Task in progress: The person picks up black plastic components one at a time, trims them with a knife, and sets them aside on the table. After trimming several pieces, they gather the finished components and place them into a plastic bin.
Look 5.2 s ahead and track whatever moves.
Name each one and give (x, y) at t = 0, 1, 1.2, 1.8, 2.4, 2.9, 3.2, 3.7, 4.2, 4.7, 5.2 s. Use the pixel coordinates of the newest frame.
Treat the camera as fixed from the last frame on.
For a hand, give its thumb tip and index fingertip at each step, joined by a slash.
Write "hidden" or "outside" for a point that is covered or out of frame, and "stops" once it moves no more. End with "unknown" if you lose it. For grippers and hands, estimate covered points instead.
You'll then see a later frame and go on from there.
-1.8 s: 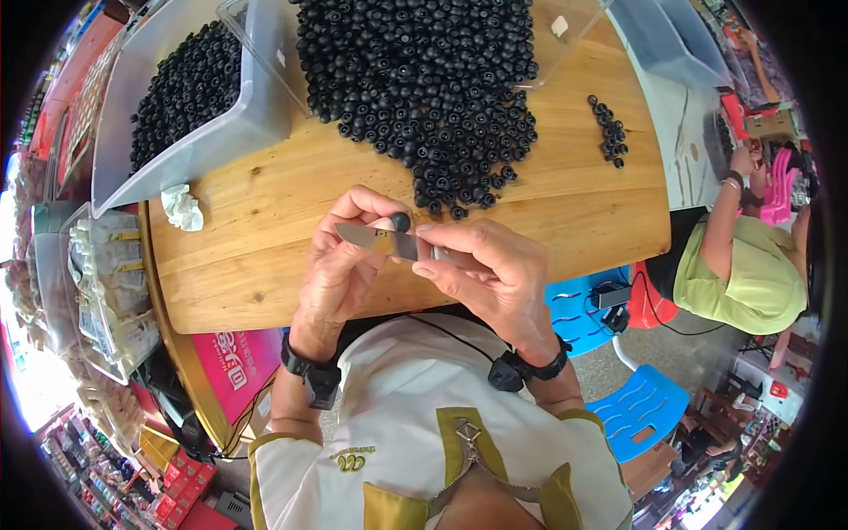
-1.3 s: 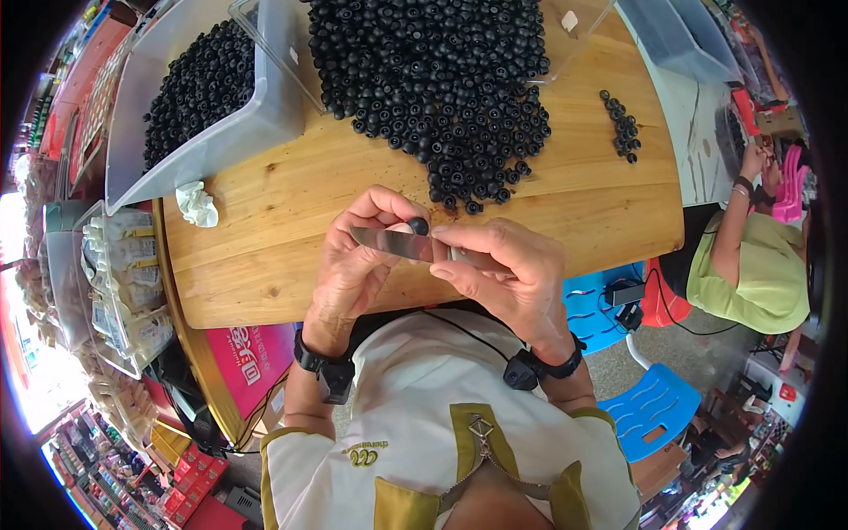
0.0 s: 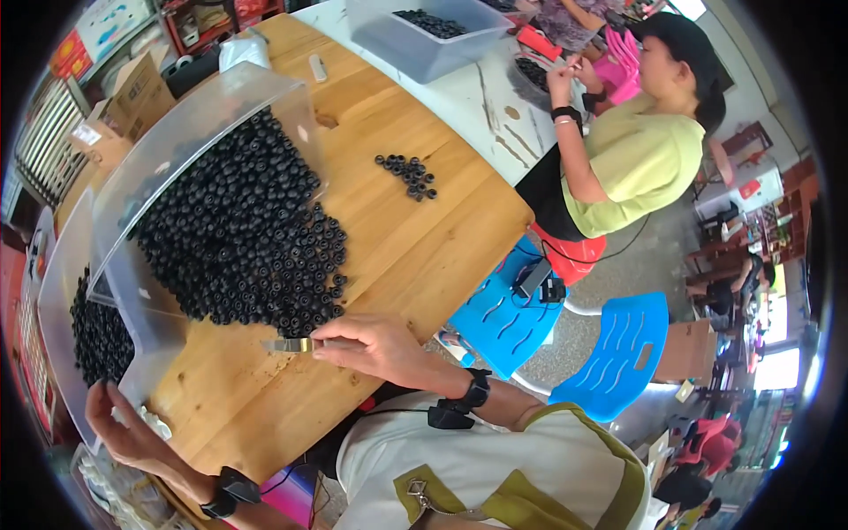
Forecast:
small metal knife: (302, 346) (332, 307) (334, 306) (308, 362) (285, 382) (284, 393) (291, 365) (330, 311) (327, 314) (324, 327) (294, 391)
black plastic bead: hidden (295, 337) (295, 340) (278, 375) (271, 375) (270, 380) (268, 390) (87, 370) hidden hidden hidden
black plastic bead: hidden hidden hidden hidden hidden hidden hidden (304, 336) (304, 336) (297, 362) (280, 379)
left hand: (108, 390)/(98, 384) (301, 349)/(285, 335) (300, 351)/(287, 336) (275, 386)/(261, 358) (266, 393)/(259, 367) (264, 400)/(263, 371) (257, 402)/(265, 381) (92, 375)/(81, 370) (313, 344)/(296, 342) (299, 371)/(286, 352) (282, 406)/(267, 375)
right hand: (326, 352)/(320, 335) (352, 322)/(346, 304) (352, 322)/(346, 303) (334, 373)/(321, 351) (307, 387)/(292, 366) (306, 399)/(286, 375) (315, 370)/(299, 350) (353, 322)/(346, 308) (347, 327)/(343, 309) (345, 340)/(339, 320) (314, 402)/(302, 376)

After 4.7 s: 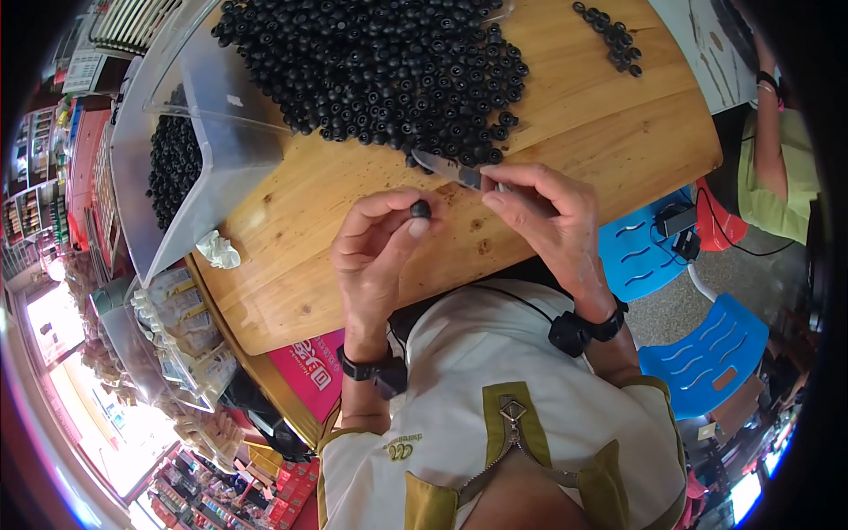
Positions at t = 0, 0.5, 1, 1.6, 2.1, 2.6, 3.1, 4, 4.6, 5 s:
small metal knife: (468, 176) (405, 250) (405, 251) (403, 258) (477, 182) (478, 172) (506, 145) (459, 184) (410, 223) (415, 225)
black plastic bead: (420, 211) (392, 229) (384, 234) (382, 242) (359, 260) (149, 205) hidden hidden hidden hidden
black plastic bead: hidden (461, 180) (461, 180) (461, 180) (461, 180) (461, 180) (461, 180) (416, 195) (395, 203) (396, 208)
left hand: (418, 223)/(409, 195) (383, 265)/(375, 219) (383, 261)/(367, 222) (385, 278)/(361, 231) (367, 276)/(336, 252) (161, 208)/(139, 209) (445, 194)/(443, 178) (409, 211)/(409, 176) (380, 221)/(386, 191) (378, 228)/(392, 198)
right hand: (491, 201)/(490, 173) (426, 271)/(423, 233) (437, 268)/(424, 233) (432, 271)/(421, 237) (505, 202)/(499, 173) (505, 196)/(504, 177) (524, 174)/(520, 151) (480, 204)/(476, 178) (433, 237)/(427, 205) (438, 241)/(430, 205)

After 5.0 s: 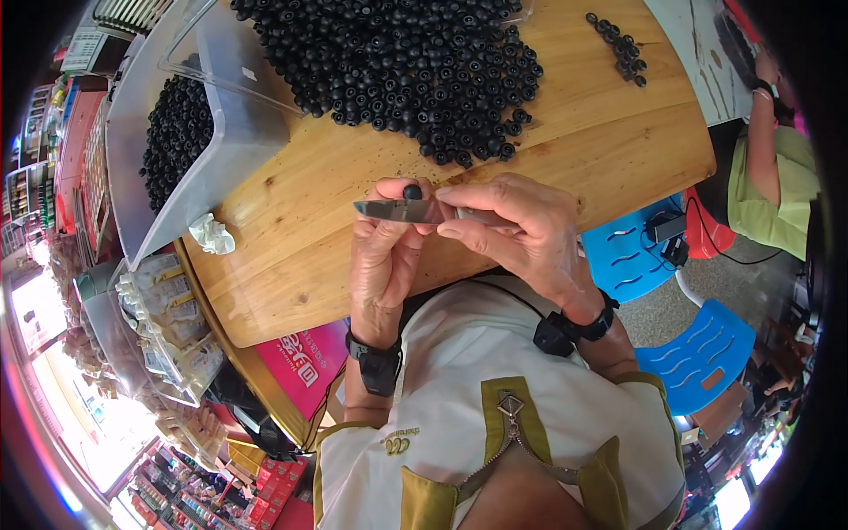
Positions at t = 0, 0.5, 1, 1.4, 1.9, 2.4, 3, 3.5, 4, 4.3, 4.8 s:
small metal knife: (429, 212) (490, 146) (492, 145) (487, 150) (487, 148) (489, 149) (412, 209) (402, 226) (409, 233) (488, 153) (497, 150)
black plastic bead: (412, 193) (165, 183) hidden hidden hidden hidden hidden hidden hidden hidden hidden
black plastic bead: hidden hidden hidden hidden (414, 144) (404, 158) (390, 189) (391, 203) (385, 216) (338, 222) hidden
left hand: (392, 214)/(405, 185) (176, 193)/(159, 187) (388, 163)/(389, 141) (419, 152)/(418, 134) (410, 154)/(416, 133) (404, 172)/(393, 147) (375, 211)/(383, 176) (368, 207)/(376, 193) (362, 216)/(370, 206) (319, 224)/(322, 210) (191, 181)/(173, 171)
right hand: (451, 229)/(447, 192) (511, 170)/(513, 147) (510, 169)/(513, 145) (507, 172)/(511, 149) (505, 173)/(510, 147) (505, 174)/(509, 149) (438, 227)/(435, 191) (429, 243)/(422, 203) (440, 247)/(427, 212) (514, 176)/(510, 151) (517, 173)/(515, 154)

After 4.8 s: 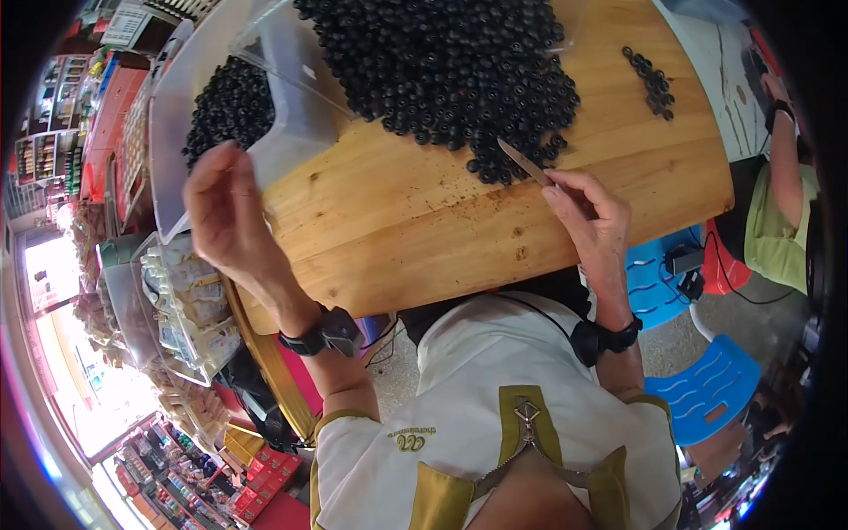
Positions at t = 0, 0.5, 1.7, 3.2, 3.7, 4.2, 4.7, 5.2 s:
small metal knife: (534, 171) (531, 170) (449, 226) (524, 166) (527, 164) (470, 197) (445, 211) (457, 190)
black plastic bead: hidden (472, 163) (438, 206) hidden hidden hidden hidden hidden
black plastic bead: hidden hidden hidden (467, 157) (450, 160) (442, 179) (438, 191) (420, 213)
left hand: (245, 163)/(229, 151) (479, 167)/(464, 155) (427, 232)/(420, 192) (470, 167)/(461, 152) (450, 171)/(446, 153) (433, 196)/(426, 161) (428, 219)/(414, 184) (420, 220)/(401, 196)
right hand: (550, 194)/(550, 177) (547, 192)/(548, 173) (470, 246)/(469, 211) (540, 189)/(541, 167) (542, 188)/(544, 165) (492, 220)/(492, 190) (467, 232)/(470, 201) (485, 209)/(481, 183)

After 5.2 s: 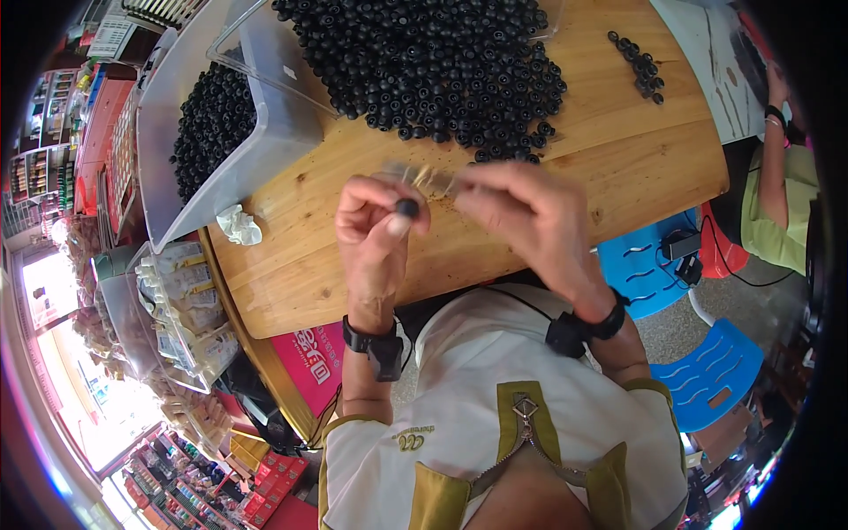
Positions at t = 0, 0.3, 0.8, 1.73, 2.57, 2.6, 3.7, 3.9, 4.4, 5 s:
small metal knife: (444, 183) (503, 146) (421, 217) (543, 160) (534, 165) (534, 165) (484, 180) (458, 191) (430, 220) (436, 220)
black plastic bead: (474, 170) (474, 170) (474, 170) (474, 170) (474, 170) (474, 170) (441, 194) (426, 198) (421, 202) (419, 206)
left hand: (407, 216)/(386, 192) (381, 214)/(376, 195) (392, 210)/(393, 184) (206, 157)/(207, 150) (445, 199)/(439, 188) (458, 196)/(450, 185) (436, 207)/(426, 180) (415, 207)/(414, 186) (403, 218)/(408, 194) (405, 219)/(404, 198)
right hand: (473, 202)/(468, 175) (528, 174)/(525, 149) (451, 236)/(448, 202) (556, 183)/(558, 162) (551, 188)/(556, 165) (549, 189)/(553, 167) (507, 201)/(502, 175) (477, 213)/(481, 184) (451, 237)/(448, 203) (457, 238)/(459, 205)

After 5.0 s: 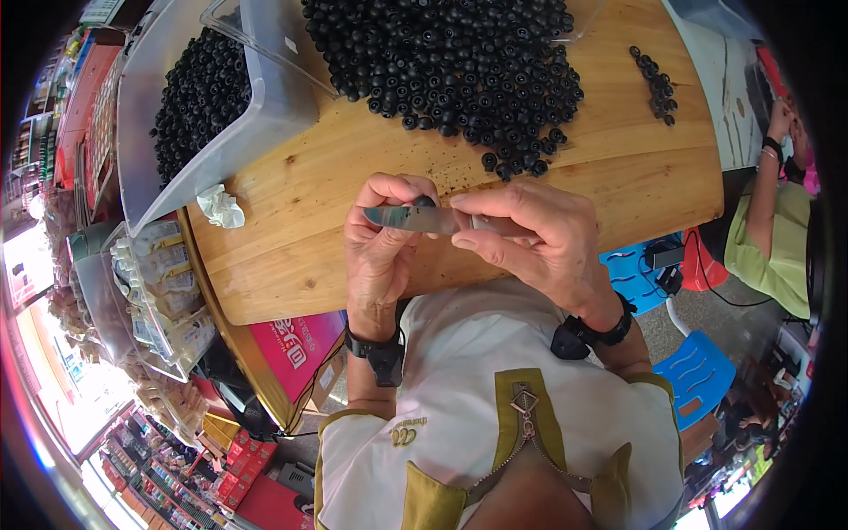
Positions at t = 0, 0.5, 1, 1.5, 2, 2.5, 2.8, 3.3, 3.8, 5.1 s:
small metal knife: (440, 221) (518, 158) (542, 156) (537, 159) (513, 178) (445, 204) (452, 215) (554, 146) (551, 147) (499, 172)
black plastic bead: (423, 204) (404, 233) hidden hidden hidden hidden hidden hidden hidden hidden
black plastic bead: (489, 160) (489, 160) (489, 160) (491, 160) (479, 171) (441, 182) (431, 201) (215, 153) hidden hidden
black plastic bead: hidden hidden hidden hidden hidden (521, 173) (521, 173) (521, 173) (521, 173) (461, 174)
left hand: (408, 218)/(406, 193) (387, 239)/(386, 219) (249, 151)/(238, 143) (483, 174)/(478, 154) (468, 191)/(461, 154) (424, 218)/(417, 171) (423, 222)/(411, 188) (225, 166)/(200, 155) (498, 199)/(494, 177) (448, 186)/(444, 155)
right hand: (460, 242)/(466, 207) (531, 185)/(531, 162) (555, 181)/(556, 161) (551, 184)/(552, 161) (532, 202)/(532, 179) (466, 227)/(468, 193) (480, 230)/(472, 200) (567, 171)/(566, 154) (564, 172)/(565, 150) (513, 197)/(516, 169)

